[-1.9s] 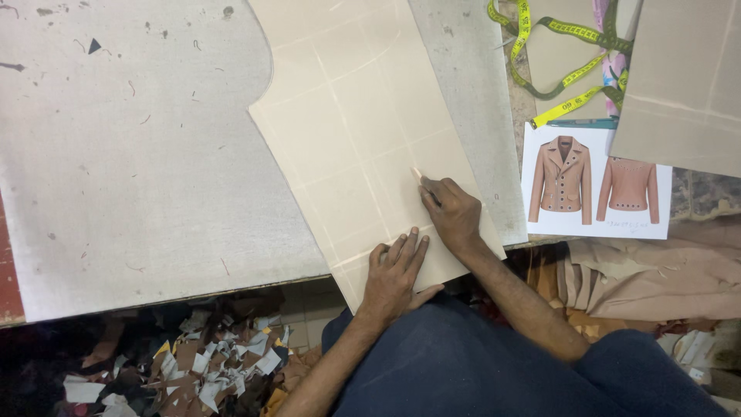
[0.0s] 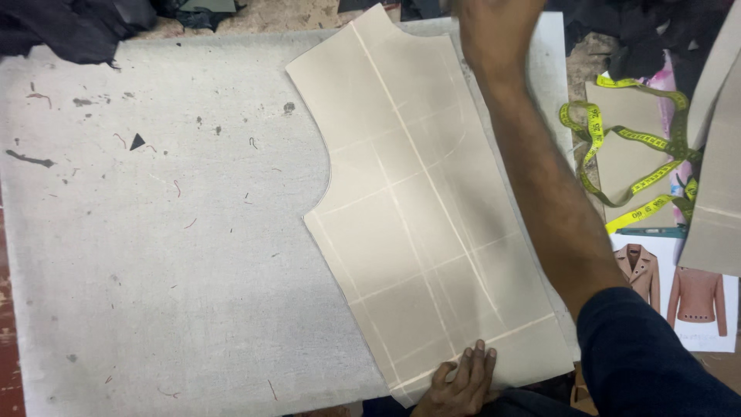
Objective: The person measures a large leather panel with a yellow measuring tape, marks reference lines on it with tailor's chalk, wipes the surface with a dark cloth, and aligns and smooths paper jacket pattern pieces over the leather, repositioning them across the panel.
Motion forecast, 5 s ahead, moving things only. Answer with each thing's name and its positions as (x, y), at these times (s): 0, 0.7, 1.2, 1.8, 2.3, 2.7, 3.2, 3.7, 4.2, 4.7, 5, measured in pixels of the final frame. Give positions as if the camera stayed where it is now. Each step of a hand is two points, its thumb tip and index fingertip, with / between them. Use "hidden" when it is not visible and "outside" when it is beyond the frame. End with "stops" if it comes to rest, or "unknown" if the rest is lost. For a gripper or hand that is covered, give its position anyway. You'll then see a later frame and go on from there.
pale pink tailor's chalk: hidden (554, 273) (554, 283) (497, 296) (496, 293) (503, 295) (536, 264) (542, 262) (549, 260) stops
dark wiping cloth: hidden hidden hidden hidden hidden hidden hidden hidden (662, 55) (478, 238) (441, 242)
left hand: (501, 380)/(489, 349) (513, 381)/(488, 334) (513, 370)/(491, 328) (514, 365)/(493, 330) (495, 343)/(485, 318) (379, 224)/(354, 202) (357, 199)/(316, 172) (352, 200)/(312, 177) (333, 194)/(292, 180) (342, 193)/(296, 180) (344, 193)/(298, 176)

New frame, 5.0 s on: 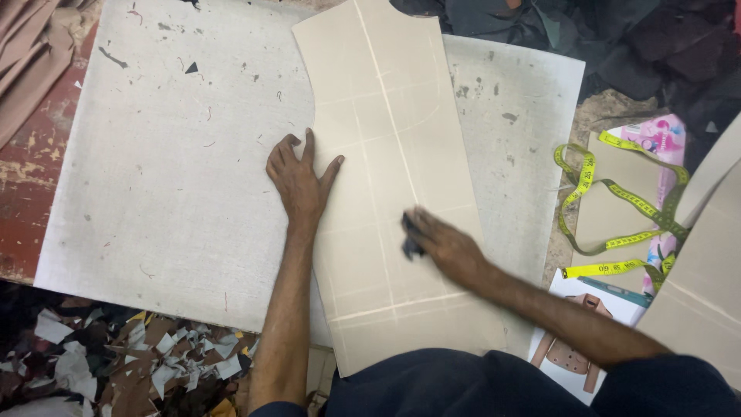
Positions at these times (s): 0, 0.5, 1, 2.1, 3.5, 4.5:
dark wiping cloth: (413, 235) (351, 155) (367, 19) (356, 188) (433, 177) (391, 161)
left hand: (342, 162)/(307, 135) (305, 163)/(308, 136) (300, 168)/(307, 139) (296, 165)/(307, 137) (339, 154)/(319, 135) (341, 157)/(322, 135)
right hand: (425, 237)/(406, 227) (366, 143)/(344, 131) (359, 32)/(353, 6) (379, 201)/(352, 189) (432, 232)/(405, 218) (404, 173)/(392, 166)

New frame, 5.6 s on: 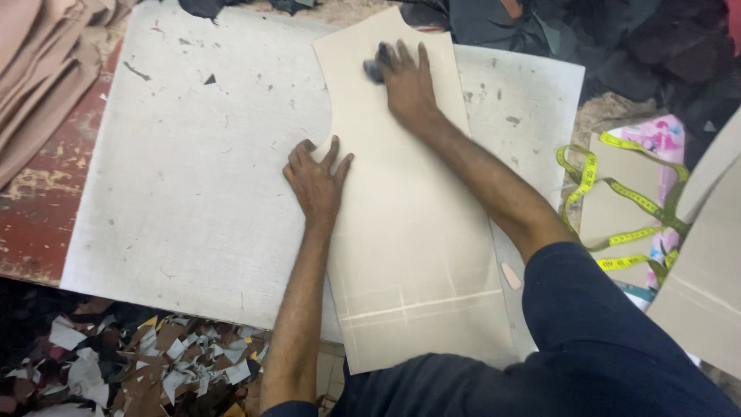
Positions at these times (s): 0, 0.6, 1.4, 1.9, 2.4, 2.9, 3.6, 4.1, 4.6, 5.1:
pale pink tailor's chalk: (511, 276) (494, 284) (471, 296) (461, 284) (454, 266) (438, 205) (407, 106) (384, 28) (378, 14) (405, 100)
dark wiping cloth: (377, 65) (502, 207) (638, 158) stops
left hand: (350, 161)/(334, 141) (350, 159)/(334, 141) (355, 157)/(335, 138) (355, 157)/(334, 138) (370, 171)/(338, 141) stops
right hand: (393, 84)/(376, 54) (519, 236)/(506, 213) (476, 303)/(483, 290) (460, 297)/(465, 285) (455, 279)/(458, 270) (440, 220)/(443, 209) (409, 119)/(412, 107) (381, 33)/(384, 21) (375, 15)/(380, 6) (407, 108)/(410, 100)

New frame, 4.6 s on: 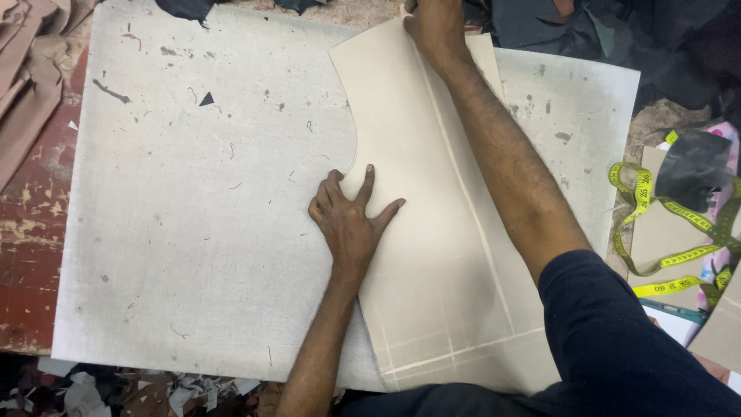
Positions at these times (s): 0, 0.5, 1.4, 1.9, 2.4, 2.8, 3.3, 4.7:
beige jacket pattern piece with neck and armhole curves: (440, 220) (440, 220) (440, 220) (440, 220) (425, 230) (423, 221) (371, 203) (445, 230)
pale pink tailor's chalk: (405, 12) (439, 113) (503, 305) (585, 333) (638, 311) stops
dark wiping cloth: (695, 169) (695, 169) (695, 169) (695, 169) (695, 169) (695, 169) (694, 164) (306, 259)
left hand: (402, 207)/(369, 173) (401, 204)/(368, 172) (403, 202)/(369, 170) (386, 225)/(354, 179) (390, 390)/(360, 373) (352, 376)/(353, 360) (407, 389)/(393, 356) (290, 331)/(287, 320)
right hand: (401, 13)/(408, 3) (443, 125)/(446, 116) (506, 321)/(510, 312) (595, 356)/(605, 346) (555, 384)/(577, 365) outside/(533, 402) (665, 223)/(688, 199) (308, 282)/(298, 270)

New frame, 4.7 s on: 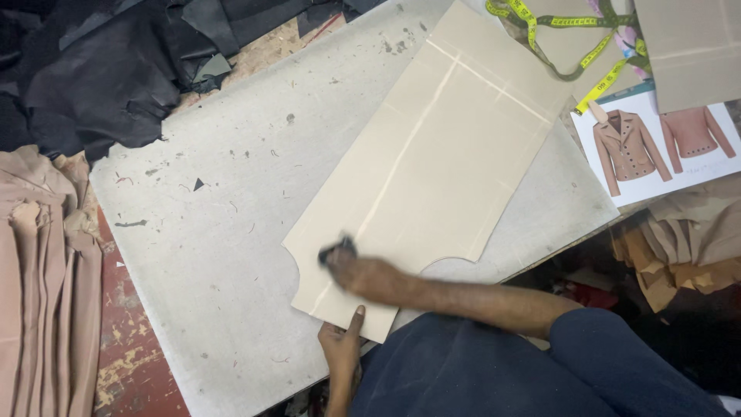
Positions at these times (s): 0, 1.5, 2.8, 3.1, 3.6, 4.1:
beige jacket pattern piece with neck and armhole curves: (426, 168) (426, 178) (408, 160) (411, 150) (372, 161) (270, 169)
dark wiping cloth: (338, 255) (432, 112) (324, 307) (381, 177) (418, 308) (534, 225)
left hand: (361, 310)/(355, 307) (362, 312)/(359, 316) (363, 311)/(361, 309) (369, 308)/(365, 307) (362, 308)/(362, 307) (384, 289)/(384, 286)
right hand: (348, 263)/(335, 259) (435, 139)/(426, 132) (354, 327)/(336, 327) (384, 201)/(359, 189) (455, 296)/(422, 305) (601, 138)/(599, 117)

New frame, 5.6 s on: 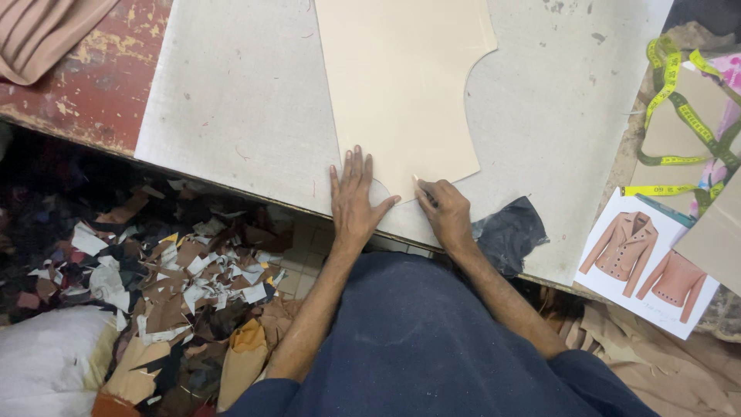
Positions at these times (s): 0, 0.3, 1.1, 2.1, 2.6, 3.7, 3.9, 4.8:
beige jacket pattern piece with neck and armhole curves: (399, 41) (399, 41) (390, 18) (432, 19) (414, 73) (413, 85) stops
pale pink tailor's chalk: (417, 183) (418, 183) (418, 181) (603, 199) (523, 217) (711, 260) hidden hidden
gray-beige pattern sheet with chalk lines: (718, 237) (718, 237) (718, 237) (718, 237) (718, 237) (718, 237) outside outside
left hand: (399, 200)/(368, 156) (400, 201)/(396, 166) (395, 200)/(394, 167) outside outside (445, 218)/(450, 210) (489, 254)/(495, 247) (529, 314)/(534, 308)
right hand: (418, 194)/(422, 182) (419, 194)/(422, 184) (418, 191)/(423, 180) (601, 191)/(610, 181) (522, 221)/(528, 204) outside/(730, 246) (695, 234)/(731, 242) outside

